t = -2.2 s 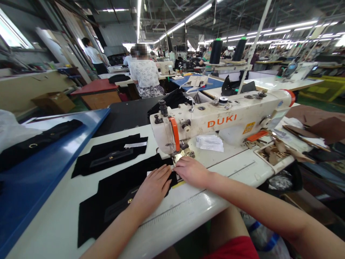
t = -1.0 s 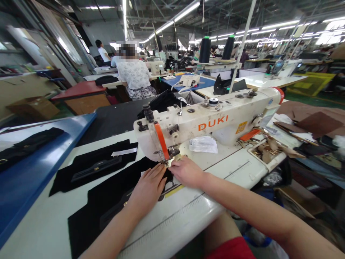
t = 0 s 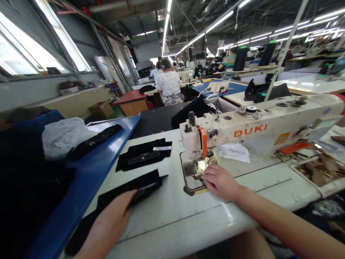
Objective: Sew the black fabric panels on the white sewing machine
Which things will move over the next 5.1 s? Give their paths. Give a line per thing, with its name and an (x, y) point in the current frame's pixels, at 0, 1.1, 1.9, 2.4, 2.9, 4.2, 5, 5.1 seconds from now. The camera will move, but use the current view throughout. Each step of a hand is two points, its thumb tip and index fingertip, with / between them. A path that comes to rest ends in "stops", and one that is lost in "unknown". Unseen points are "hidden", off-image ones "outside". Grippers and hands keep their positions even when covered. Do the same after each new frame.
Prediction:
black fabric panel with gold hardware: (118, 203) (139, 148) stops
black fabric panel with gold hardware: hidden outside outside outside outside outside (151, 188) (162, 179)
white care label: (158, 190) (156, 137) stops
left hand: (125, 203)/(135, 187) outside outside outside outside outside (178, 190)/(183, 180) (182, 191)/(187, 183)
right hand: (205, 179)/(203, 183) (204, 184)/(200, 183) (205, 183)/(202, 183) (206, 183)/(202, 183) (205, 183)/(202, 183) (206, 182)/(202, 183) (235, 157)/(230, 155) (234, 156)/(232, 157)

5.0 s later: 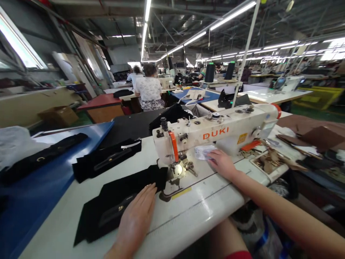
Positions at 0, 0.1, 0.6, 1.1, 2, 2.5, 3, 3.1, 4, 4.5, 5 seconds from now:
black fabric panel with gold hardware: (120, 203) (134, 191) (121, 208) (122, 206) (123, 204) (124, 204) (123, 203) (125, 203) (131, 200) (132, 198) (131, 194)
white care label: hidden hidden hidden hidden (167, 182) (165, 180) (165, 180) (165, 180) (157, 178) (157, 177) (156, 173)
left hand: (152, 201)/(158, 189) (157, 201)/(163, 192) (155, 203)/(164, 195) (164, 195)/(168, 179) (163, 187)/(169, 186) (165, 185)/(171, 185) (165, 185)/(171, 183) (166, 186)/(172, 183) (172, 186)/(177, 175) (172, 185)/(176, 175) (172, 179)/(173, 170)
right hand: (209, 159)/(205, 158) (209, 159)/(207, 160) (208, 155)/(207, 159) (170, 185)/(174, 188) (172, 206)/(168, 201) (174, 205)/(169, 201) (175, 194)/(171, 193) (175, 187)/(173, 186) (177, 177)/(178, 179) stops

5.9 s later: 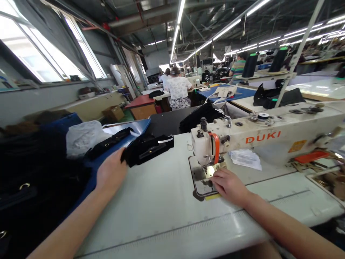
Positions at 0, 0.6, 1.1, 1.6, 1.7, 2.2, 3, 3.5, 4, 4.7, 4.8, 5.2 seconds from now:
black fabric panel with gold hardware: hidden outside outside (145, 203) (151, 198) (166, 192) (166, 191) (170, 195) (168, 196) stops
white care label: hidden hidden hidden hidden hidden hidden (242, 156) (225, 168) (203, 184) (203, 179) stops
left hand: (125, 158)/(127, 147) (138, 183)/(140, 170) outside/(3, 234) (172, 201)/(180, 193) (179, 192)/(185, 187) (197, 186)/(195, 177) (196, 190)/(194, 176) (205, 196)/(213, 182) (199, 188)/(203, 183) (198, 183)/(204, 185) (198, 184)/(204, 185) (198, 183)/(205, 183)
right hand: (213, 181)/(210, 184) (215, 184)/(210, 184) (215, 185)/(210, 185) (214, 180)/(211, 184) (215, 179)/(213, 183) (245, 161)/(244, 164) (244, 158)/(240, 159) (223, 176)/(221, 180) (207, 183)/(205, 187) (211, 203)/(207, 199) stops

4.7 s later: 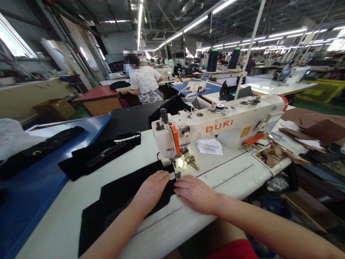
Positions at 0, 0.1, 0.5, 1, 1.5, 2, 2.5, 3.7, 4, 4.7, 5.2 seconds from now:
black fabric panel with gold hardware: (125, 203) (125, 203) (124, 203) (125, 202) (130, 195) (131, 193) (133, 194) (89, 236) (44, 154) (103, 156) (103, 156)
white care label: (170, 176) (171, 176) (171, 176) (171, 175) (157, 171) (156, 171) (156, 171) (136, 201) (133, 177) (128, 140) (128, 140)
left hand: (165, 181)/(171, 182) (165, 181)/(172, 181) (165, 181)/(173, 179) (168, 184)/(175, 178) (172, 177)/(176, 168) (173, 177)/(177, 167) (174, 177)/(177, 168) (107, 247)/(123, 216) (60, 160)/(65, 145) outside unknown
right hand: (177, 198)/(174, 195) (177, 197)/(174, 194) (177, 197)/(174, 195) (177, 182)/(175, 180) (178, 170)/(178, 171) (179, 170)/(179, 171) (180, 171)/(180, 173) (181, 175)/(179, 178) (182, 175)/(178, 178) (182, 181)/(178, 179) (182, 181)/(179, 179)

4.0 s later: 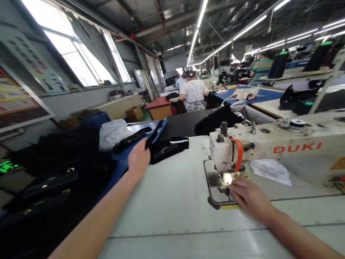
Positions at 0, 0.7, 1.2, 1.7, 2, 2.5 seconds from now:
black fabric panel with gold hardware: (141, 142) (166, 149) stops
black fabric panel with gold hardware: hidden outside (5, 240) (8, 239) (143, 205) (164, 190)
black fabric panel with gold hardware: hidden hidden hidden hidden (155, 217) (177, 205)
white care label: (183, 174) (180, 140) stops
left hand: (147, 148)/(149, 138) (81, 196)/(78, 186) (44, 201)/(50, 204) (64, 190)/(69, 184) (177, 210)/(183, 206) (189, 200)/(189, 188)
right hand: (233, 189)/(226, 191) (232, 196)/(227, 191) (233, 195)/(227, 191) (232, 192)/(227, 191) (232, 188)/(229, 192) (227, 199)/(219, 194)

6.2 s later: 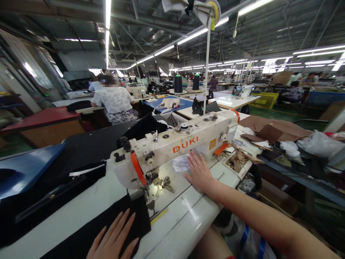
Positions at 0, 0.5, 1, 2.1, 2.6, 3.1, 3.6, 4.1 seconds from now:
black fabric panel with gold hardware: hidden (81, 258) outside outside outside outside outside outside
white care label: hidden hidden (182, 163) hidden (131, 217) (142, 214) (137, 213) (136, 213)
right hand: (183, 174)/(187, 157) (187, 168)/(187, 169) (188, 165)/(187, 169) (168, 198)/(168, 199) (154, 223)/(149, 221) outside/(143, 233) outside/(143, 233) outside/(144, 231)

